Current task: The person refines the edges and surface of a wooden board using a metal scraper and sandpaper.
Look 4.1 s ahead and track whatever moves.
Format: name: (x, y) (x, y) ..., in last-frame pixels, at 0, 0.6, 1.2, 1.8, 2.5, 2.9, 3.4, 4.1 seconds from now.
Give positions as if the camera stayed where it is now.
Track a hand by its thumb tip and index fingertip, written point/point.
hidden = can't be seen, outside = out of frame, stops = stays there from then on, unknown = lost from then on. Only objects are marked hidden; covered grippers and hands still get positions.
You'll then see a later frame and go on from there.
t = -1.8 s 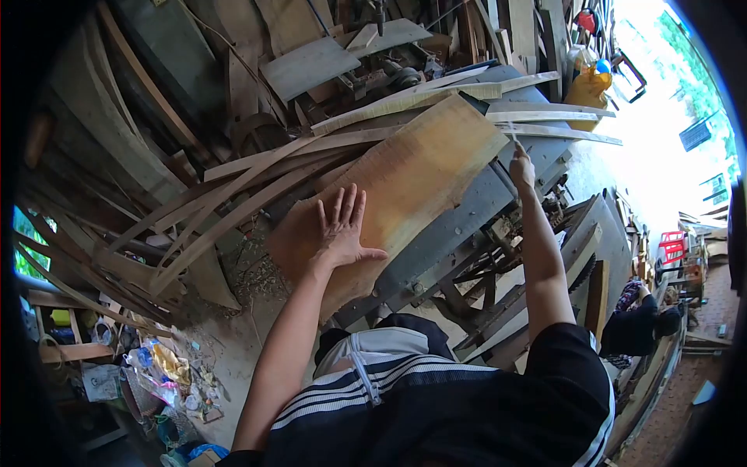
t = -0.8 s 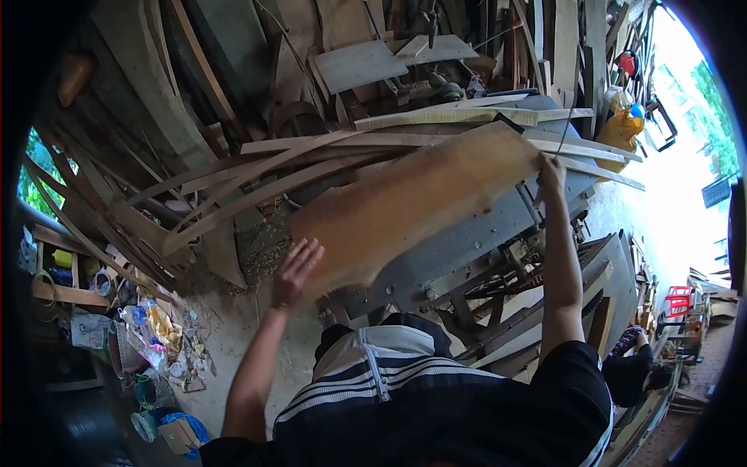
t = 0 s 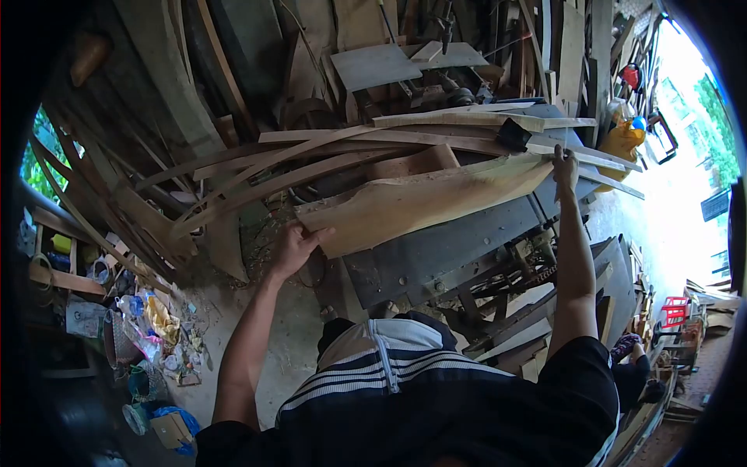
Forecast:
live-edge wooden board: (426, 202) (444, 193) (424, 197) (423, 194) (424, 195) (417, 203) stops
long metal scraper blade: (565, 138) (375, 162) (448, 146) (424, 150) (416, 159) (485, 146) (273, 194) (338, 183)
left hand: (330, 231)/(330, 227) (338, 213)/(341, 195) (334, 212)/(339, 199) (334, 210)/(339, 197) (333, 208)/(339, 196) (334, 208)/(338, 192) (339, 229)/(343, 220) (336, 222)/(341, 215)
right hand: (557, 144)/(559, 151) (424, 219)/(416, 186) (453, 212)/(455, 181) (446, 222)/(443, 187) (446, 222)/(438, 189) (493, 202)/(494, 173) (337, 263)/(311, 225) (372, 261)/(356, 220)

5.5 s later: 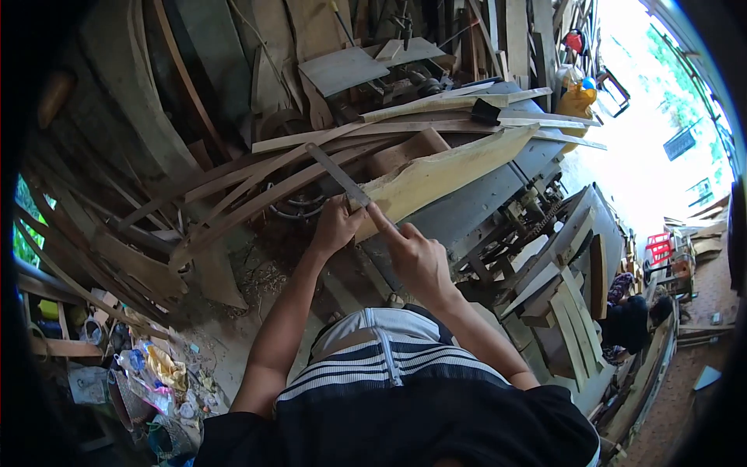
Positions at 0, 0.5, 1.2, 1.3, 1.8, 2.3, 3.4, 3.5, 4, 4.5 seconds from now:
long metal scraper blade: (341, 176) (378, 159) (424, 134) (427, 135) (410, 136) (402, 133) (349, 161) (336, 172) (350, 149) (324, 164)
right hand: (404, 240)/(385, 201) (423, 225)/(409, 189) (422, 210)/(436, 168) (421, 213)/(437, 171) (408, 213)/(424, 171) (402, 203)/(415, 164) (389, 219)/(380, 189) (384, 220)/(373, 191) (394, 211)/(382, 178) (385, 219)/(369, 184)

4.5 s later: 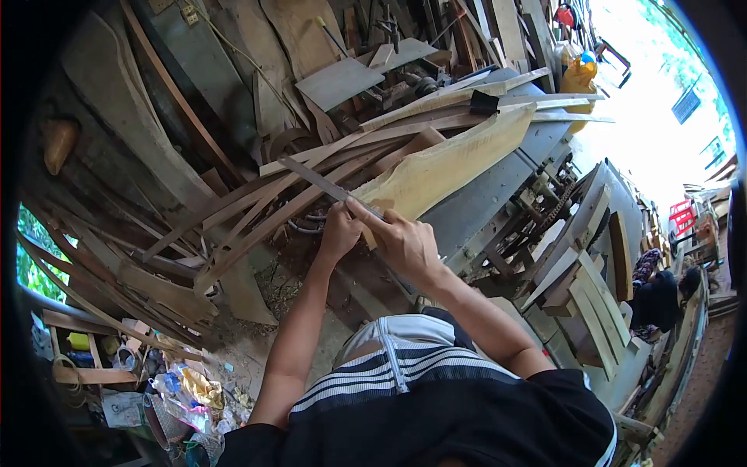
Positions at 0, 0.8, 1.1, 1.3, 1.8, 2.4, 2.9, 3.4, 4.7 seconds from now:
live-edge wooden board: (447, 167) (417, 187) (437, 177) (432, 179) (432, 178) (430, 182) (423, 185) (428, 178) (438, 173)
long metal scraper blade: (317, 181) (422, 137) (364, 159) (444, 134) (445, 135) (458, 132) (475, 128) (473, 117) (487, 104)
left hand: (371, 211)/(370, 210) (326, 214)/(328, 196) (369, 200)/(360, 183) (371, 199)/(362, 182) (371, 192)/(363, 176) (365, 200)/(358, 183) (381, 204)/(370, 185) (403, 193)/(390, 176) (406, 193)/(392, 177)
right hand: (384, 226)/(362, 194) (449, 191)/(446, 164) (424, 209)/(415, 193) (464, 195)/(455, 171) (460, 193)/(451, 161) (478, 188)/(465, 154) (489, 178)/(488, 153) (483, 174)/(479, 144) (507, 142)/(500, 120)

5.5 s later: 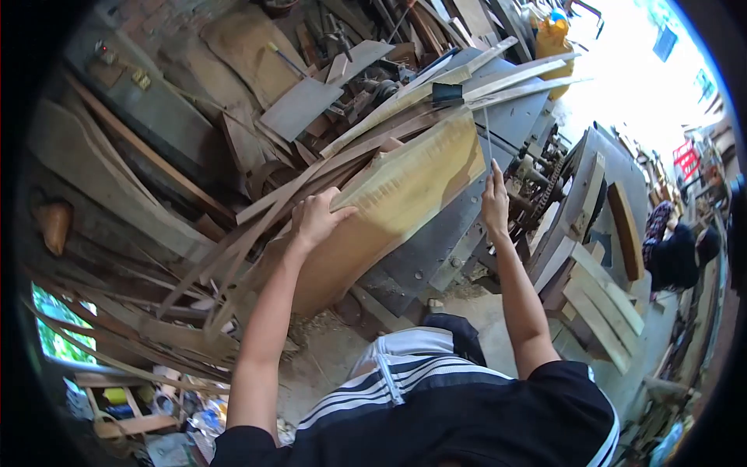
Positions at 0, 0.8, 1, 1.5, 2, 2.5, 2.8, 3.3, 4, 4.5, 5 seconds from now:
live-edge wooden board: (391, 204) (399, 188) (384, 197) (380, 200) (375, 202) (374, 206) (366, 209) (358, 213) (352, 218) stops
long metal scraper blade: (488, 138) (463, 195) (446, 194) (411, 204) (416, 185) (406, 186) (331, 268) (334, 252) (317, 256) (317, 230) (321, 226)
left hand: (356, 210)/(336, 204) (329, 215)/(325, 197) (292, 256)/(281, 246) (301, 268)/(310, 265) (314, 276)/(320, 270) (317, 280)/(325, 274) (316, 284)/(326, 280) (323, 299)/(332, 290) (326, 300)/(330, 289) stops
right hand: (491, 176)/(497, 159) (472, 233)/(473, 219) (454, 234)/(459, 217) (433, 244)/(431, 226) (435, 221)/(432, 199) (422, 227)/(418, 205) (372, 288)/(359, 268) (362, 277)/(356, 259) (350, 273)/(342, 257) (341, 253)/(335, 235) (345, 259)/(344, 242)

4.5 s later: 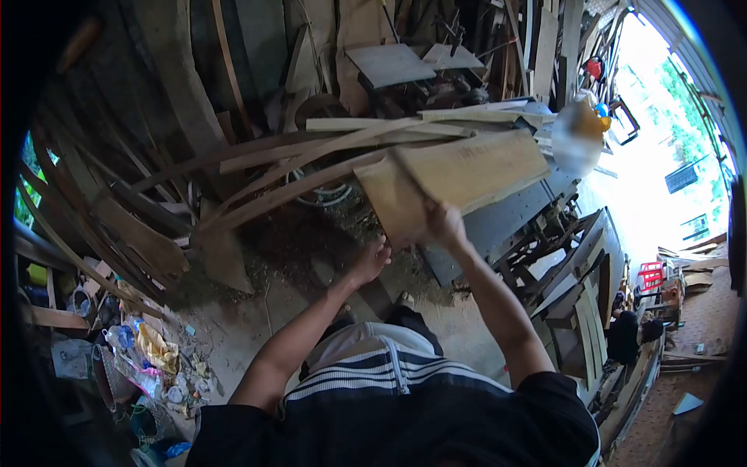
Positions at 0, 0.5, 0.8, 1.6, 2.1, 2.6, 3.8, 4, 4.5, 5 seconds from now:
long metal scraper blade: (411, 175) (410, 174) (399, 178) (401, 228) (449, 214) (417, 236) (430, 201) (403, 220) (395, 229) (361, 183)
left hand: (389, 249)/(386, 237) (394, 250)/(389, 239) (398, 250)/(396, 243) (400, 259)/(401, 248) (399, 260)/(404, 252) (401, 260)/(405, 252) (399, 253)/(404, 259) (397, 251)/(405, 256) (395, 253)/(403, 256) (326, 180)/(328, 181)
right hand: (426, 206)/(425, 188) (419, 214)/(423, 199) (420, 217)/(412, 200) (436, 260)/(431, 239) (455, 254)/(455, 235) (443, 273)/(443, 251) (444, 246)/(444, 222) (433, 261)/(427, 238) (432, 259)/(423, 237) (396, 182)/(384, 178)

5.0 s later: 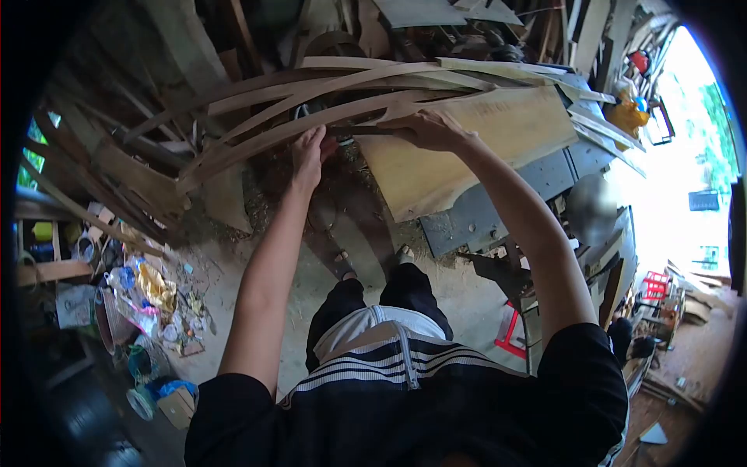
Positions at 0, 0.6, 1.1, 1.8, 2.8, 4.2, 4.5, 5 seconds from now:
long metal scraper blade: (356, 131) (383, 155) (402, 181) (532, 103) (504, 123) (535, 83) (523, 85) (514, 95)
left hand: (317, 125)/(322, 125) (340, 167)/(339, 167) (367, 169)/(363, 166) (514, 76)/(513, 72) (488, 93)/(488, 89) (515, 59)/(515, 56) (503, 61)/(504, 58) (494, 69)/(493, 66)
right hand: (396, 134)/(382, 127) (423, 156)/(409, 149) (451, 190)/(434, 176) (553, 142)/(550, 128) (524, 161)/(519, 150) (558, 111)/(554, 102) (545, 115)/(541, 108) (532, 126)/(530, 114)

